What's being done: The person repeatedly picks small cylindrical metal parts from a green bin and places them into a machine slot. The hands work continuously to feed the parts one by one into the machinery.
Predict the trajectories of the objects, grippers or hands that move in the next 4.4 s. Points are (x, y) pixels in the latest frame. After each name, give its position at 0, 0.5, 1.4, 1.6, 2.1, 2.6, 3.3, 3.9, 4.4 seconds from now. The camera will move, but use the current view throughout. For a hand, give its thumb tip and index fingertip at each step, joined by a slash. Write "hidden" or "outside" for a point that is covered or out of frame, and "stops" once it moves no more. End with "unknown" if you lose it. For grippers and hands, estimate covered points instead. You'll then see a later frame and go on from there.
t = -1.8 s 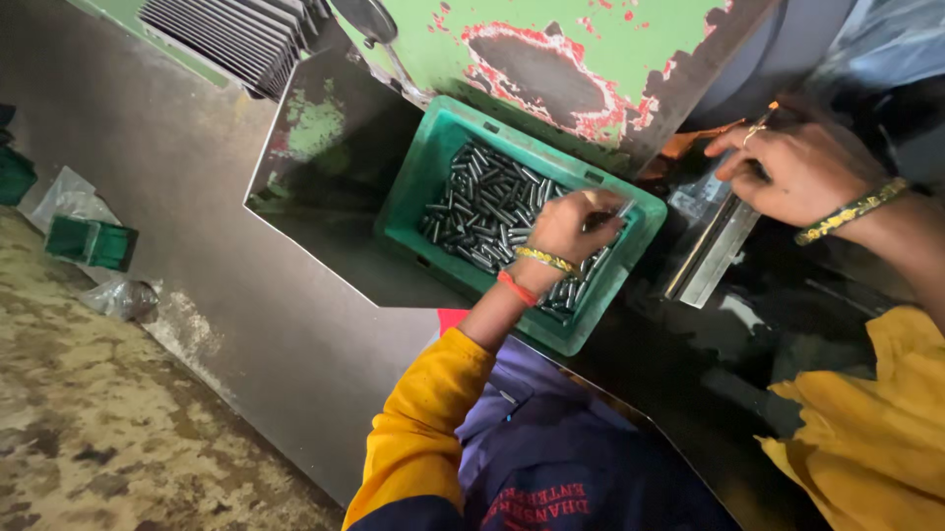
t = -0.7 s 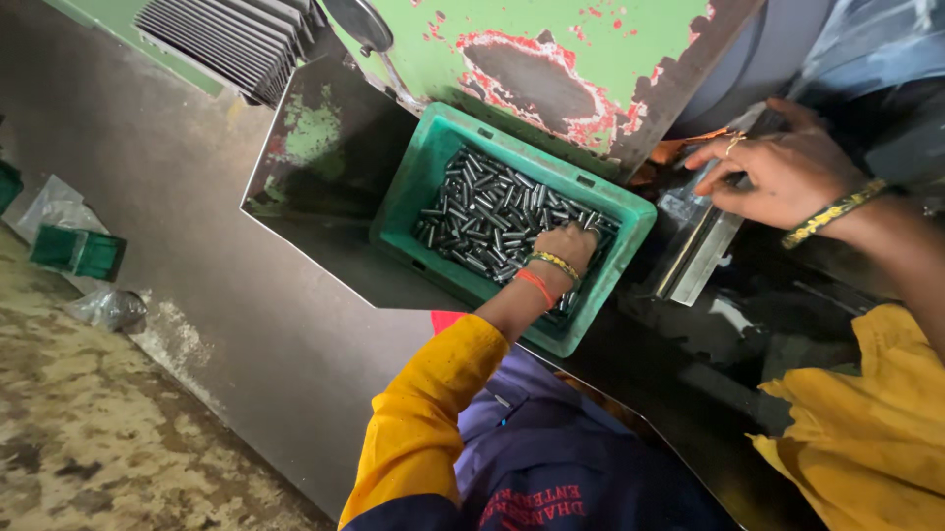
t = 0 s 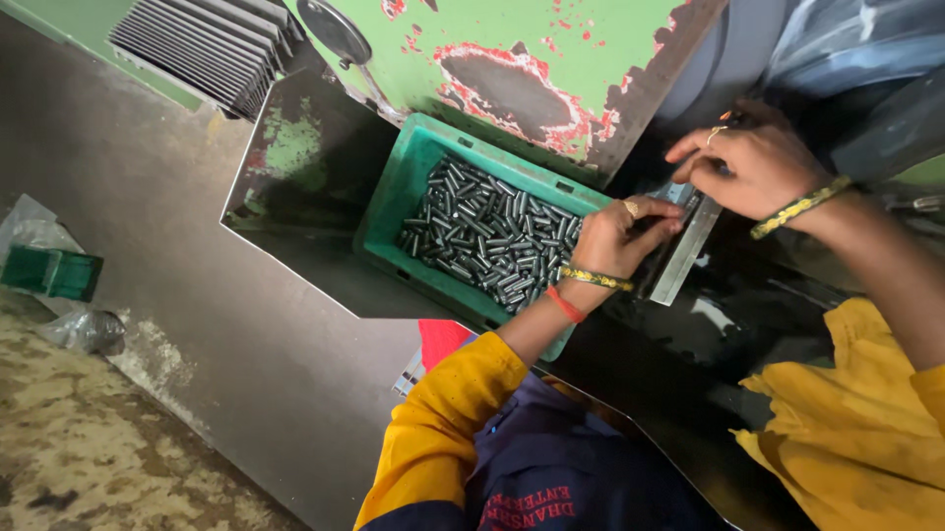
small cylindrical metal pin: hidden hidden (611, 216) (678, 221) hidden hidden hidden hidden hidden
left hand: (671, 227)/(672, 212) (568, 216)/(576, 207) (594, 221)/(594, 211) (676, 227)/(666, 211) (601, 195)/(600, 190) (558, 227)/(564, 215) (621, 231)/(619, 216) (636, 198)/(639, 183) (557, 217)/(553, 218)
right hand: (694, 170)/(675, 160) (686, 206)/(665, 176) (692, 187)/(678, 178) (698, 176)/(676, 159) (687, 203)/(665, 162) (688, 193)/(679, 190) (696, 178)/(687, 175) (687, 210)/(667, 167) (687, 207)/(663, 165)

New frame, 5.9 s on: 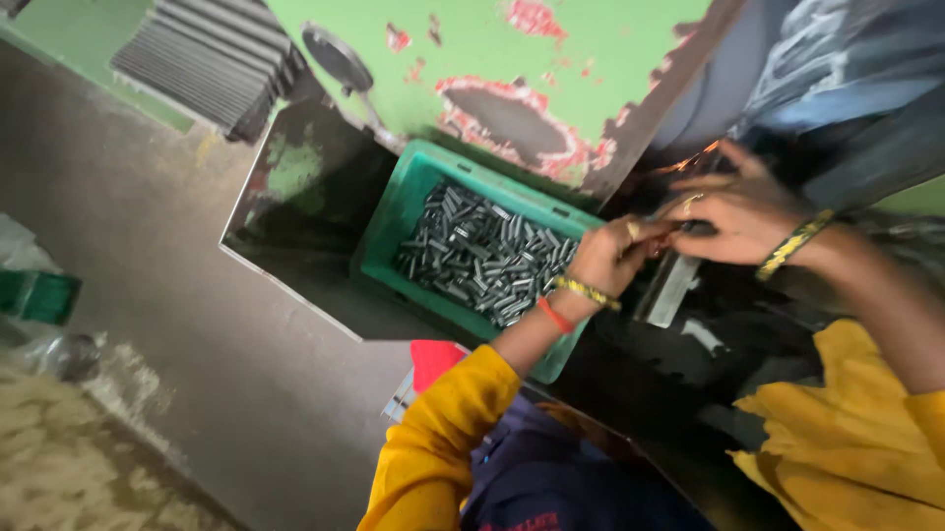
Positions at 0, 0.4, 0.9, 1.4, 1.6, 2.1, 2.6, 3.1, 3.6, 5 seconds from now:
left hand: (656, 244)/(671, 224) (540, 273)/(542, 265) (564, 262)/(558, 252) (672, 249)/(675, 232) (649, 239)/(666, 216) (525, 283)/(525, 282) (636, 249)/(643, 237) (601, 237)/(609, 218) (523, 280)/(530, 266) (547, 268)/(550, 263)
right hand: (681, 243)/(666, 222) (691, 240)/(682, 229) (686, 233)/(681, 222) (689, 222)/(677, 213) (680, 242)/(671, 216) (683, 233)/(680, 225) (688, 216)/(681, 211) (677, 223)/(674, 218) (676, 192)/(675, 196) (693, 229)/(682, 223)

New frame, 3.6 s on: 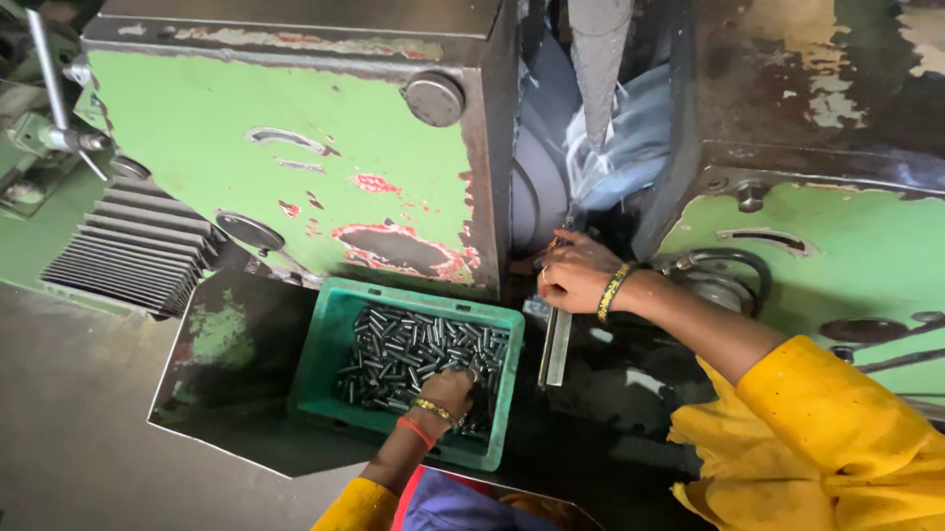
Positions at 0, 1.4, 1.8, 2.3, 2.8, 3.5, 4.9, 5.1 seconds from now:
left hand: (467, 395)/(470, 380) (477, 380)/(480, 376) (474, 386)/(477, 386) (534, 350)/(535, 332) (514, 364)/(506, 355) (488, 388)/(484, 385) (480, 394)/(483, 385) (479, 383)/(480, 374)
right hand: (550, 296)/(552, 298) (578, 319)/(571, 315) (577, 319)/(571, 314) (573, 304)/(560, 305) (567, 322)/(562, 312) (562, 305)/(562, 302) (579, 314)/(571, 307) (572, 307)/(565, 306)

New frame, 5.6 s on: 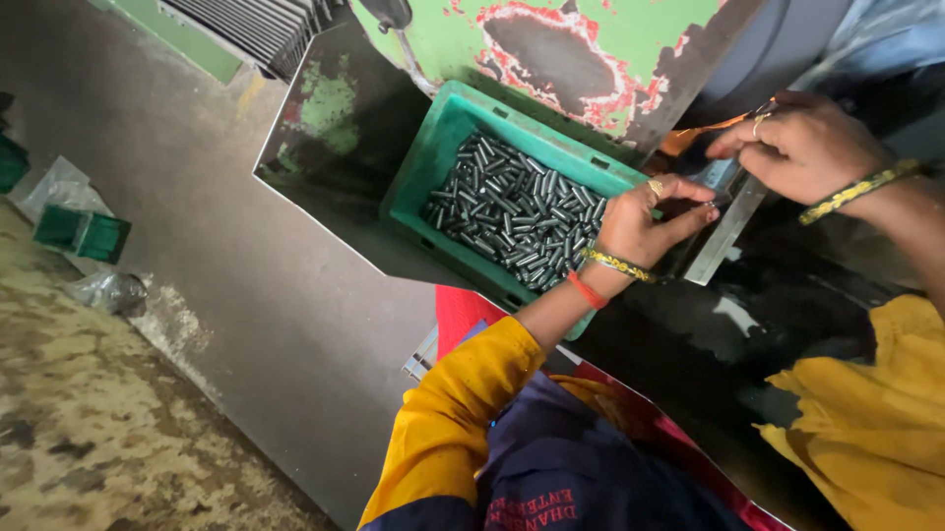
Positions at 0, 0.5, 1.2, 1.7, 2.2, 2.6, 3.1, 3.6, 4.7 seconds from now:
left hand: (712, 214)/(707, 196) (640, 203)/(643, 185) (596, 236)/(596, 223) (715, 186)/(720, 170) (544, 238)/(549, 235) (581, 223)/(577, 209) (726, 186)/(735, 169) (544, 231)/(544, 229) (618, 193)/(612, 180)
right hand: (738, 150)/(715, 146) (728, 190)/(708, 153) (743, 174)/(728, 150) (720, 189)/(705, 146) (739, 185)/(716, 150) (747, 176)/(724, 147) (736, 176)/(717, 142) (744, 172)/(727, 146) (725, 151)/(699, 124)

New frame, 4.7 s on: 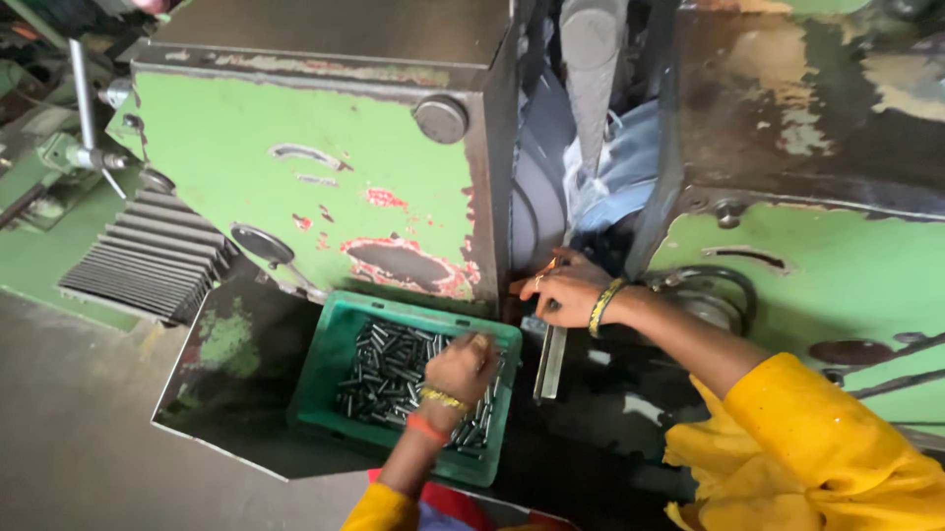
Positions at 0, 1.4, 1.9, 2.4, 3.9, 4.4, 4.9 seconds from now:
left hand: (492, 361)/(486, 352) (548, 354)/(544, 336) (558, 340)/(549, 328) (479, 399)/(479, 395) (537, 346)/(534, 332) (486, 433)/(487, 428) (509, 376)/(506, 367)
right hand: (549, 314)/(526, 299) (565, 296)/(546, 291) (558, 333)/(541, 306) (588, 341)/(572, 333) (575, 344)/(555, 312) (585, 331)/(564, 312) (574, 319)/(559, 309)

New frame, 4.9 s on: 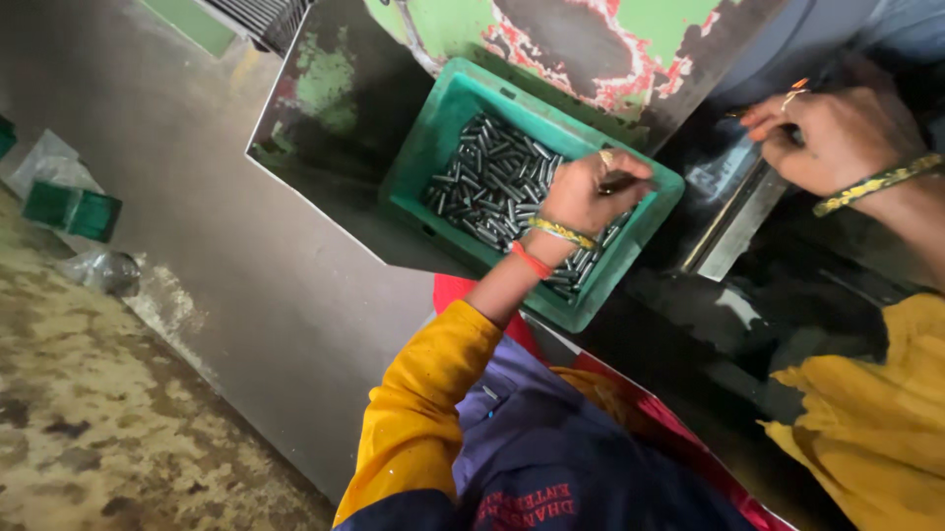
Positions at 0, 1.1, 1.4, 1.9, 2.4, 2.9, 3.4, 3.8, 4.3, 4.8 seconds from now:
left hand: (642, 196)/(642, 183) (582, 241)/(588, 234) (584, 248)/(596, 234) (678, 187)/(681, 172) (699, 161)/(714, 128) (554, 216)/(555, 212) (749, 184)/(749, 170) (731, 164)/(740, 116) (593, 189)/(597, 182) (635, 186)/(636, 169)
right hand: (769, 146)/(751, 127) (764, 164)/(755, 151) (769, 147)/(758, 145) (770, 133)/(753, 127) (745, 169)/(732, 139) (764, 147)/(743, 123) (773, 131)/(753, 116) (750, 167)/(744, 115) (762, 157)/(745, 120) (769, 144)/(750, 120)

